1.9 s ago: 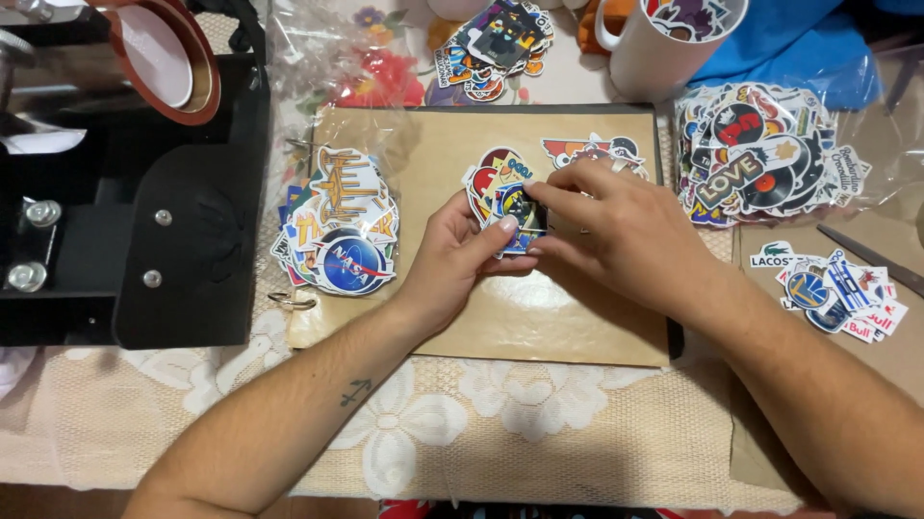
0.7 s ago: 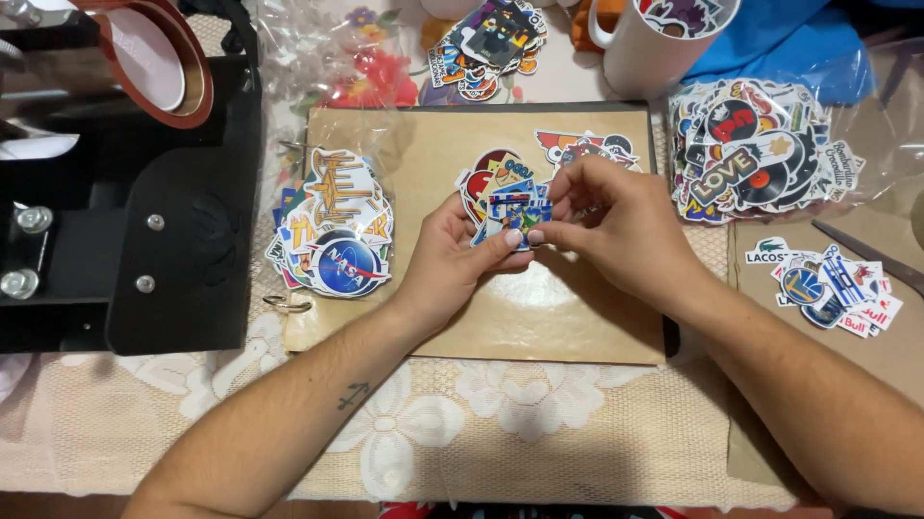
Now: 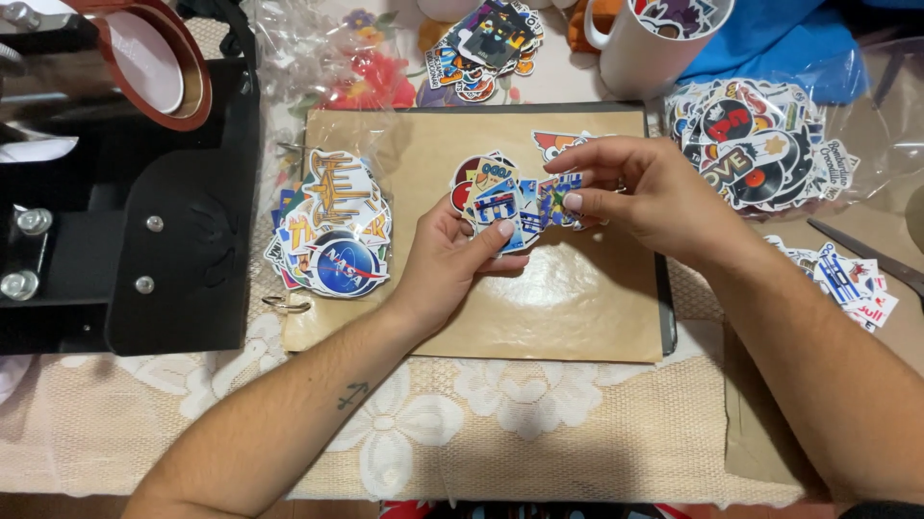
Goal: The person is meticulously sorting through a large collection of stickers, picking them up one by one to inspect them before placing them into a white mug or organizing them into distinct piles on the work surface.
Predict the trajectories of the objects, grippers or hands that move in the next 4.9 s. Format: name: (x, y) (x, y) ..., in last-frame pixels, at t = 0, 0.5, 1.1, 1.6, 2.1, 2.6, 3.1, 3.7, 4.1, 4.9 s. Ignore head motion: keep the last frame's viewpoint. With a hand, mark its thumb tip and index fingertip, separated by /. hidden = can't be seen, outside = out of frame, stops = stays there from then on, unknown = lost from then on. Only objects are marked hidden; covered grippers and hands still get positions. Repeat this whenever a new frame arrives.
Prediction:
blue and green patterned sticker: (560, 199) (543, 223) (715, 251) (802, 277) stops
blue and white striped sticker: hidden hidden (539, 224) (547, 226) (543, 222) (538, 217) (554, 212) (828, 308) stops
left hand: (513, 223)/(506, 201) (517, 224)/(512, 204) (509, 228)/(508, 201) (495, 214)/(500, 196) (471, 193)/(507, 188) (493, 205)/(509, 187) (503, 219)/(502, 192) (522, 240)/(512, 210) (521, 240)/(509, 216) (497, 225)/(516, 202)
right hand: (562, 208)/(552, 170) (538, 239)/(539, 191) (738, 247)/(720, 192) (770, 141)/(781, 152) (512, 234)/(513, 192) (528, 204)/(532, 184) (578, 211)/(551, 177) (784, 240)/(795, 212) (540, 221)/(547, 202) (549, 194)/(561, 183)

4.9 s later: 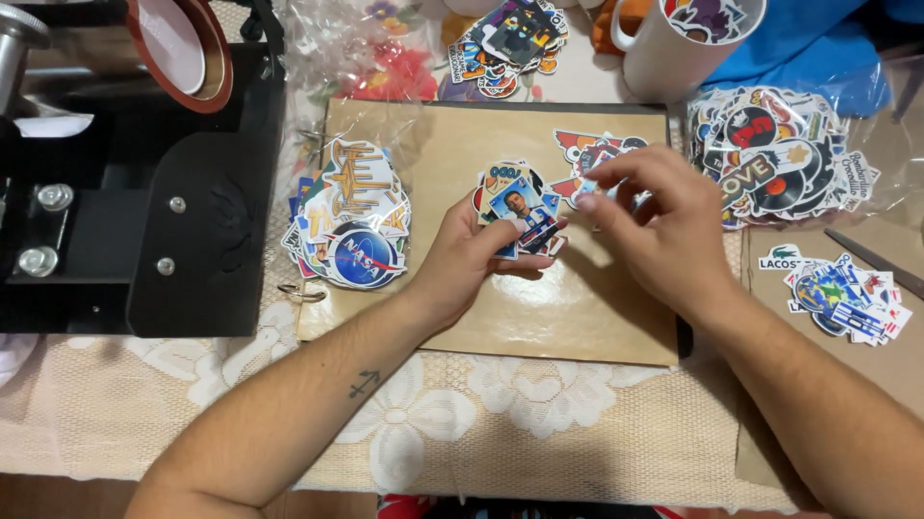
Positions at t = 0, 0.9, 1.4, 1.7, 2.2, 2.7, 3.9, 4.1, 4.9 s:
light blue footballer portrait sticker: (523, 211) (596, 166) (619, 161) (619, 161) (619, 161) (619, 161) hidden hidden hidden
dark green rectangular sticker: hidden (537, 221) (536, 217) (558, 229) (821, 295) (819, 268) stops
tan TODO sticker: (504, 176) (525, 181) (533, 184) (536, 195) (538, 211) (545, 215) (626, 166) (619, 174) hidden
round maroon sticker: hidden hidden hidden hidden (522, 173) (535, 182) (537, 188) (538, 191) (560, 185)
red lips and tongue sticker: hidden hidden hidden (501, 197) (503, 194) (514, 196) (532, 213) (534, 214) (543, 210)
left hand: (524, 222)/(542, 200) (540, 223)/(532, 205) (538, 225)/(540, 197) (528, 210)/(538, 192) (531, 215)/(534, 203) (538, 226)/(537, 202) (521, 205)/(524, 203) stops
right hand: (580, 194)/(591, 183) (620, 161)/(614, 151) (554, 233)/(567, 217) (575, 238)/(568, 212) (842, 319)/(855, 288) (559, 226)/(583, 215) (632, 149)/(623, 123) (643, 134)/(655, 103) (564, 191)/(557, 181)

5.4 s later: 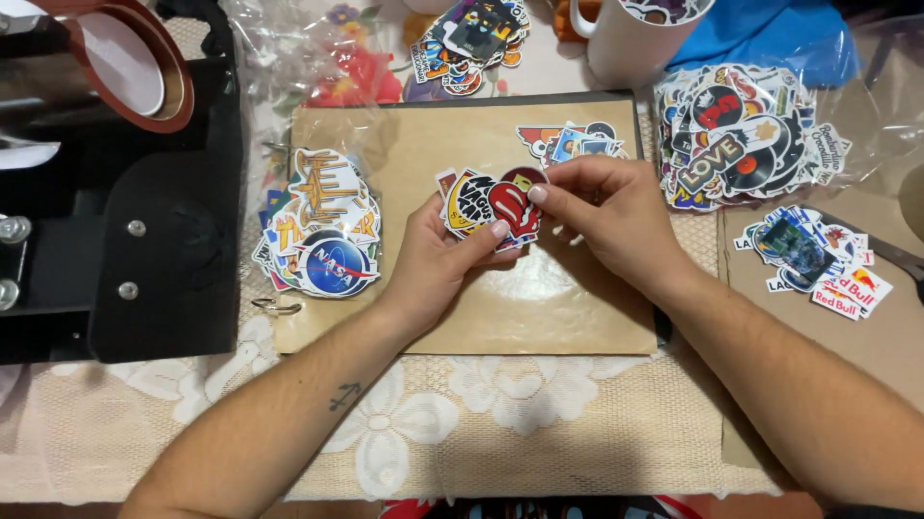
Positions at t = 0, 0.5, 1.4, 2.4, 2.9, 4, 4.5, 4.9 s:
round maroon sticker: (525, 187) (515, 188) (572, 157) hidden hidden hidden hidden hidden
round black and white lettered sticker: (475, 199) (473, 203) (473, 201) (492, 211) (508, 199) (572, 152) hidden hidden
blue bearded footballer sticker: hidden hidden hidden hidden hidden (511, 201) (561, 159) (557, 150)
yellow Ferrari shield sticker: hidden hidden hidden (477, 222) (479, 215) (467, 202) (478, 205) (510, 206)
left hand: (506, 226)/(493, 202) (512, 229)/(499, 205) (507, 224)/(496, 200) (512, 252)/(508, 214) (507, 244)/(501, 206) (498, 214)/(497, 202) (504, 218)/(503, 208) (525, 243)/(514, 216)
right hand: (533, 193)/(534, 182) (526, 222)/(527, 192) (521, 207)/(530, 203) (501, 225)/(504, 199) (528, 203)/(521, 191) (524, 213)/(528, 195) (576, 154)/(583, 126) (529, 201)/(530, 171)

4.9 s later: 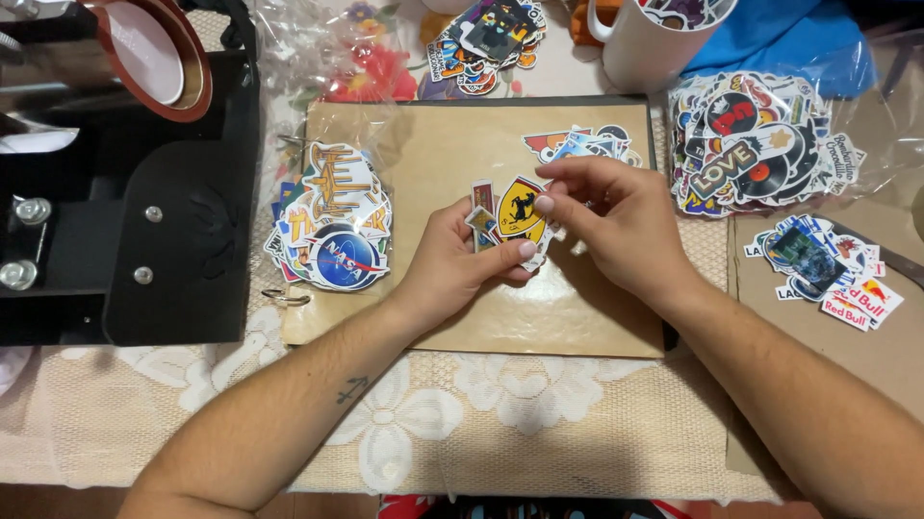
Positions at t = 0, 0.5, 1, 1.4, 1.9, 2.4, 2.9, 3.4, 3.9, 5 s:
bunch of assorted stickers: (507, 221) (502, 221) (497, 223) (503, 238) (498, 233) (498, 227) (499, 226) (489, 219) (445, 186) (585, 175)
yellow Ferrari shield sticker: (521, 208) (584, 166) (580, 155) hidden hidden hidden hidden hidden hidden hidden
yellow Ferrari shield sticker: hidden (509, 216) (530, 203) (586, 159) (586, 159) (586, 159) (586, 159) hidden hidden hidden
yellow shield sticker with white back: hidden hidden hidden hidden hidden (520, 226) (491, 316) (491, 316) (449, 369) (624, 199)
left hand: (535, 244)/(525, 218) (525, 233)/(518, 212) (525, 228)/(517, 215) (538, 258)/(535, 243) (534, 247)/(534, 231) (529, 245)/(529, 229) (530, 248)/(526, 231) (517, 223)/(521, 212) (454, 187)/(473, 168) (586, 204)/(553, 170)
right hand: (541, 203)/(543, 172) (563, 164)/(561, 144) (566, 184)/(555, 194) (569, 205)/(556, 208) (566, 216)/(547, 224) (561, 209)/(555, 196) (546, 245)/(541, 210) (599, 189)/(607, 147) (473, 385)/(456, 350) (619, 164)/(628, 136)

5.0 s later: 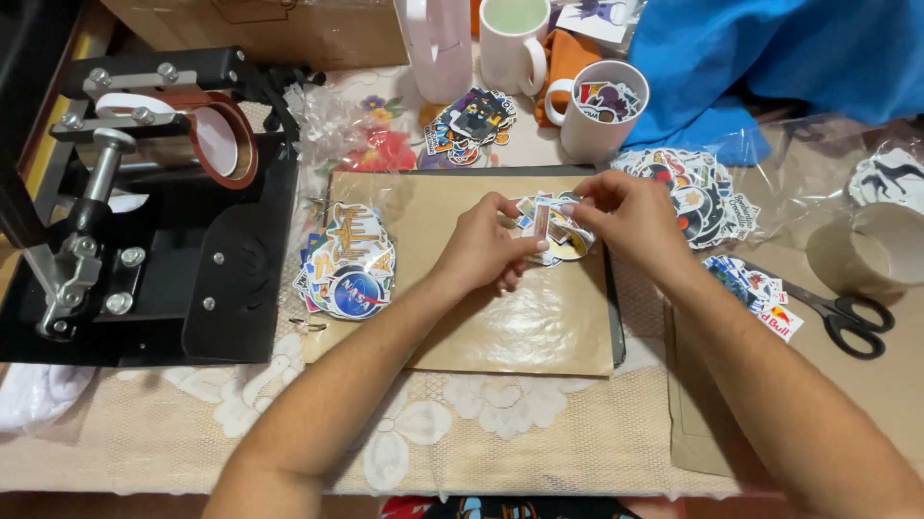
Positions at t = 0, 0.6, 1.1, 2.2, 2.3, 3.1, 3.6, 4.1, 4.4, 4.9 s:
bunch of assorted stickers: (546, 225) (553, 226) (558, 188) (492, 206) (489, 203) (487, 202) (482, 201) (499, 210) (617, 57) (609, 84)
yellow shield sticker with white back: (567, 242) (571, 245) (564, 217) hidden hidden hidden hidden hidden hidden hidden
left hand: (546, 247)/(521, 221) (546, 258)/(527, 244) (534, 223)/(499, 183) (503, 222)/(488, 202) (495, 215)/(480, 200) (495, 211)/(480, 198) (497, 216)/(482, 201) (506, 227)/(484, 193) (506, 217)/(493, 195) (502, 216)/(496, 196)
right hand: (570, 216)/(576, 196) (545, 247)/(558, 205) (534, 207)/(544, 173) (562, 247)/(568, 182) (561, 261)/(562, 193) (554, 259)/(550, 206) (509, 197)/(514, 186) (500, 224)/(496, 189) (610, 57)/(624, 40) (612, 91)/(614, 42)

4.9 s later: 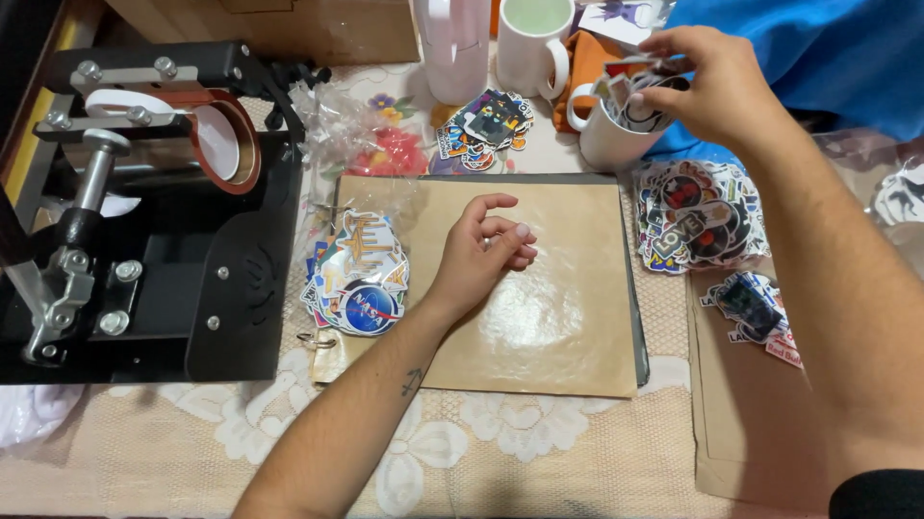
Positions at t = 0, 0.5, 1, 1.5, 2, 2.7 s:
clear bag of stickers with NASA logo: (355, 265) (355, 265) (355, 265) (336, 164) (574, 177) (585, 183)
left hand: (525, 229)/(516, 206) (524, 228)/(517, 207) (526, 228)/(515, 205) (514, 233)/(518, 212) (496, 226)/(504, 210) (538, 476)/(599, 463)
right hand: (640, 99)/(644, 47) (637, 73)/(644, 68) (360, 187)/(389, 117) (287, 32)/(313, 75) (672, 24)/(671, 38) (739, 62)/(722, 80)

